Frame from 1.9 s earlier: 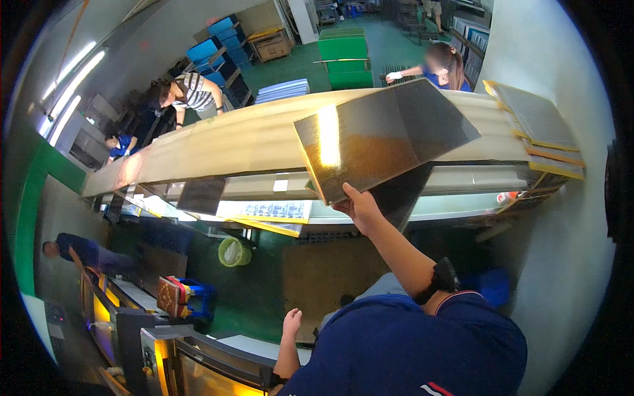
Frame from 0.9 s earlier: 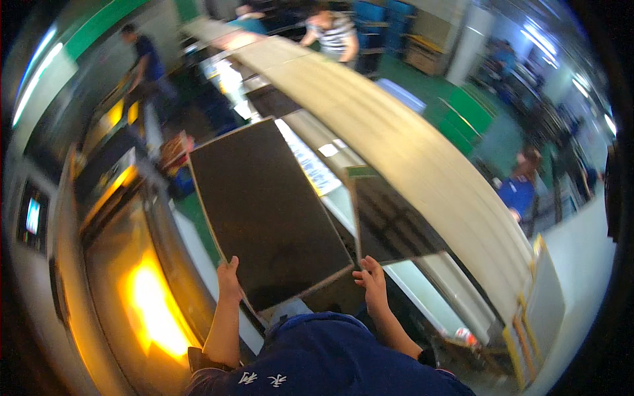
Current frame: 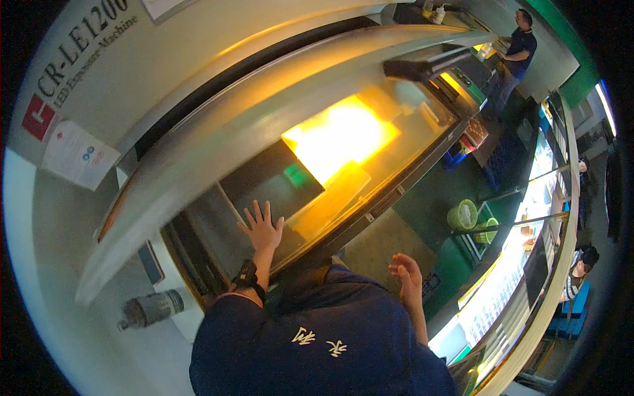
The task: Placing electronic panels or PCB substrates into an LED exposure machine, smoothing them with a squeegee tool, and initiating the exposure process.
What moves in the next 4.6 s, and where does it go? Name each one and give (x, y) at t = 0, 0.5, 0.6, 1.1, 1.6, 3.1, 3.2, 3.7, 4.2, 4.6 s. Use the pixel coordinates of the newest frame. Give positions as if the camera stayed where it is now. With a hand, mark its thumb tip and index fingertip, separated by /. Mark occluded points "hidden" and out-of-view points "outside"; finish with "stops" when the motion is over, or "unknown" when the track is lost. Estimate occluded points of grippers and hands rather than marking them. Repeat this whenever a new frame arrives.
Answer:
dark rectangular PCB panel: (267, 188) (265, 183) (268, 180) (250, 157) stops
yellow squeegee with teal edge: hidden hidden hidden hidden hidden (391, 231) (404, 233) (366, 221) (261, 171) (222, 118)
exposure frame lid with black handle: (258, 114) (262, 110) (265, 112) (308, 150) (315, 153) (308, 155) stops
left hand: (282, 219)/(266, 202) (271, 205)/(256, 188) (273, 204)/(258, 187) (361, 272)/(366, 257) (335, 195)/(314, 179) (323, 202)/(304, 184) (322, 200)/(304, 183) (347, 256)/(337, 236) (232, 200)/(233, 181) (196, 142)/(198, 129)
right hand: (402, 266)/(401, 255) (431, 80)/(438, 45) (425, 92)/(434, 66) (391, 233)/(400, 221) (385, 241)/(391, 232) (414, 233)/(407, 225) (440, 241)/(429, 235) (402, 205)/(391, 198) (297, 154)/(278, 148) (253, 111)/(239, 108)

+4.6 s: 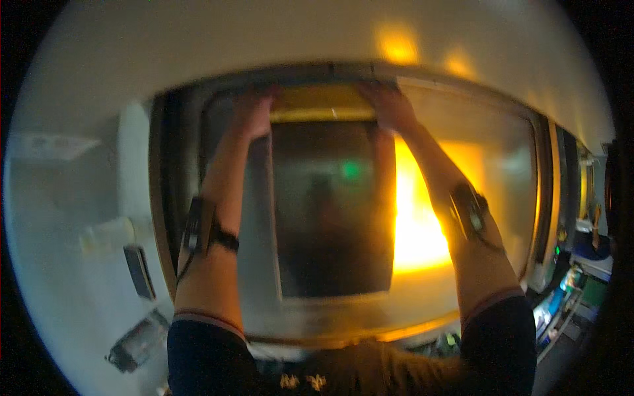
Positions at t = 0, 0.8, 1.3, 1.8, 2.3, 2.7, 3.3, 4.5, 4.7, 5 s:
yellow squeegee with teal edge: (322, 102) (350, 319) (350, 176) (359, 134) (360, 320) (426, 299) (429, 305) (411, 190) (404, 277) (408, 294)
left hand: (262, 112)/(276, 93) (304, 340)/(314, 318) (292, 188)/(311, 158) (304, 146)/(322, 117) (316, 343)/(328, 321) (386, 343)/(396, 320) (394, 338)/(407, 318) (354, 221)/(362, 198) (347, 304)/(362, 280) (359, 326)/(377, 305)
right hand: (371, 124)/(355, 103) (392, 325)/(384, 312) (409, 180)/(391, 159) (412, 147)/(396, 124) (397, 323)/(389, 310) (527, 255)/(538, 248) (537, 252)/(548, 249) (412, 347)/(417, 338) (413, 349)/(411, 343) (431, 318)/(431, 314)

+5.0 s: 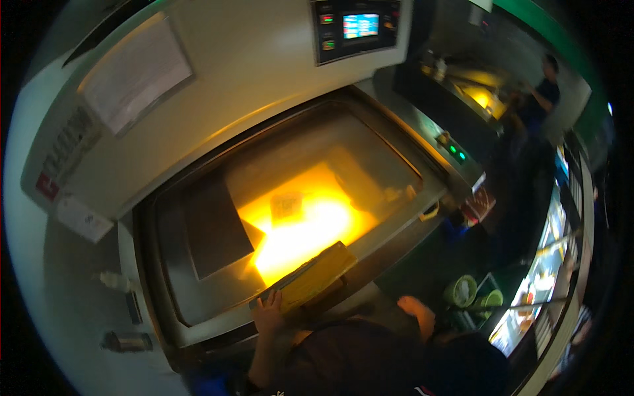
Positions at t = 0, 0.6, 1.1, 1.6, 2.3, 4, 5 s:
yellow squeegee with teal edge: (309, 279) (309, 299) (302, 294) (367, 388) (367, 388) (367, 388) hidden
light gray PCB panel: hidden hidden hidden hidden hidden (545, 349) (518, 367)
exposure frame lid with black handle: hidden (277, 190) (277, 190) (268, 213) (296, 234) (369, 236) hidden
left hand: (279, 317)/(280, 293) (289, 320)/(291, 302) (293, 318)/(285, 297) (296, 287)/(298, 286) (312, 313)/(317, 311) (414, 290)/(440, 283) (519, 340)/(522, 339)
right hand: (397, 302)/(400, 300) (398, 327)/(396, 322) (385, 359)/(387, 356) (399, 347)/(401, 343) (406, 357)/(405, 352) (520, 377)/(528, 375) outside

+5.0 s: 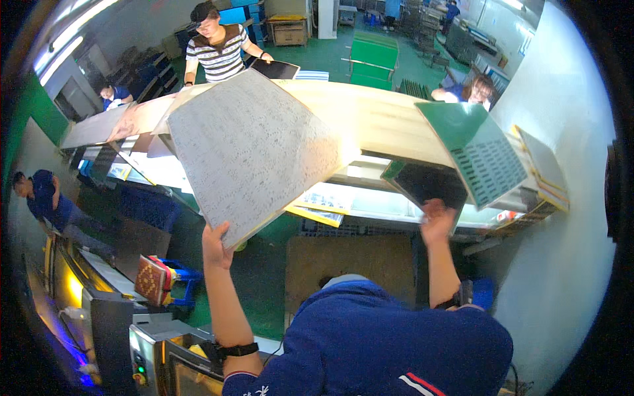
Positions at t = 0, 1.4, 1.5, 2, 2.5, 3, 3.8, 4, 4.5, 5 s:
light gray PCB panel: (256, 148) (158, 251) (157, 328) outside outside outside outside stops
green PCB panel with black slots: (474, 150) (278, 321) (287, 370) outside outside outside outside outside stops
left hand: (226, 225)/(223, 208) (296, 395)/(274, 385) outside outside outside unknown
right hand: (446, 206)/(431, 202) (355, 245)/(336, 243) (338, 274)/(321, 275) (285, 384)/(286, 381) (216, 395)/(214, 393) unknown

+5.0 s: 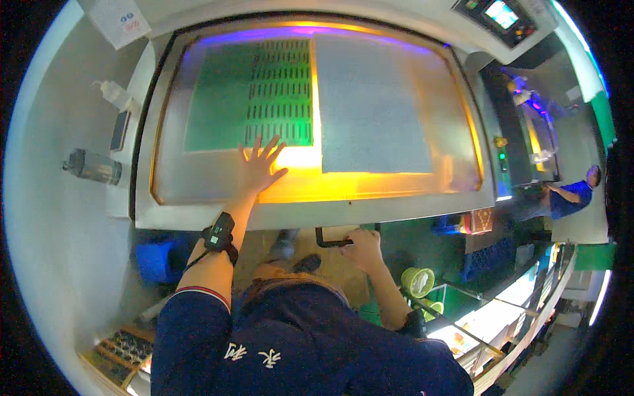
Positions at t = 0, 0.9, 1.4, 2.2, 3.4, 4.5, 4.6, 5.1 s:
yellow squeegee with teal edge: hidden hidden (349, 242) (253, 197) (235, 87) (295, 35) (297, 34) (311, 130)
exposure frame lid with black handle: (317, 117) (340, 109) stops
right hand: (344, 243)/(351, 235) (349, 226)/(349, 221) (367, 257)/(367, 251) (303, 198)/(288, 181) (275, 83)/(260, 68) (323, 50)/(318, 33) (324, 53)/(319, 37) (350, 141)/(346, 127)

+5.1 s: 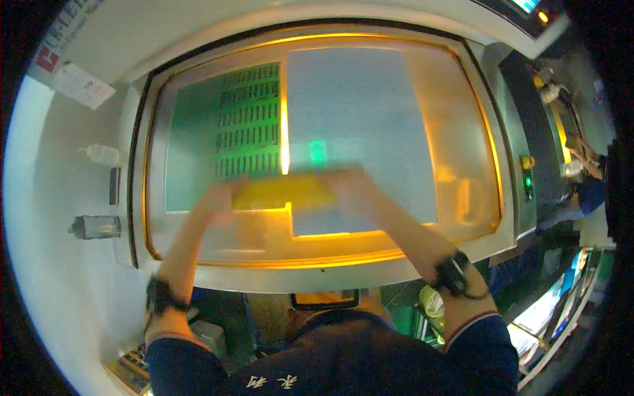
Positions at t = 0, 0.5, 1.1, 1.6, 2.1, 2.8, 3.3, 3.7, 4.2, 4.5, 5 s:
yellow squeegee with teal edge: (284, 189) (376, 254) (368, 42) (391, 231) (395, 225) (364, 244) (327, 60) (321, 62) (354, 223) (356, 174) (352, 240)
left hand: (230, 211)/(245, 182) (319, 278)/(336, 248) (329, 63)/(338, 47) (343, 243)/(352, 220) (352, 254)/(359, 227) (303, 264)/(325, 235) (282, 70)/(297, 51) (275, 74)/(290, 56) (298, 246)/(314, 212) (299, 195)/(314, 168) (310, 257)/(324, 237)
right hand: (328, 200)/(325, 180) (423, 258)/(413, 242) unknown

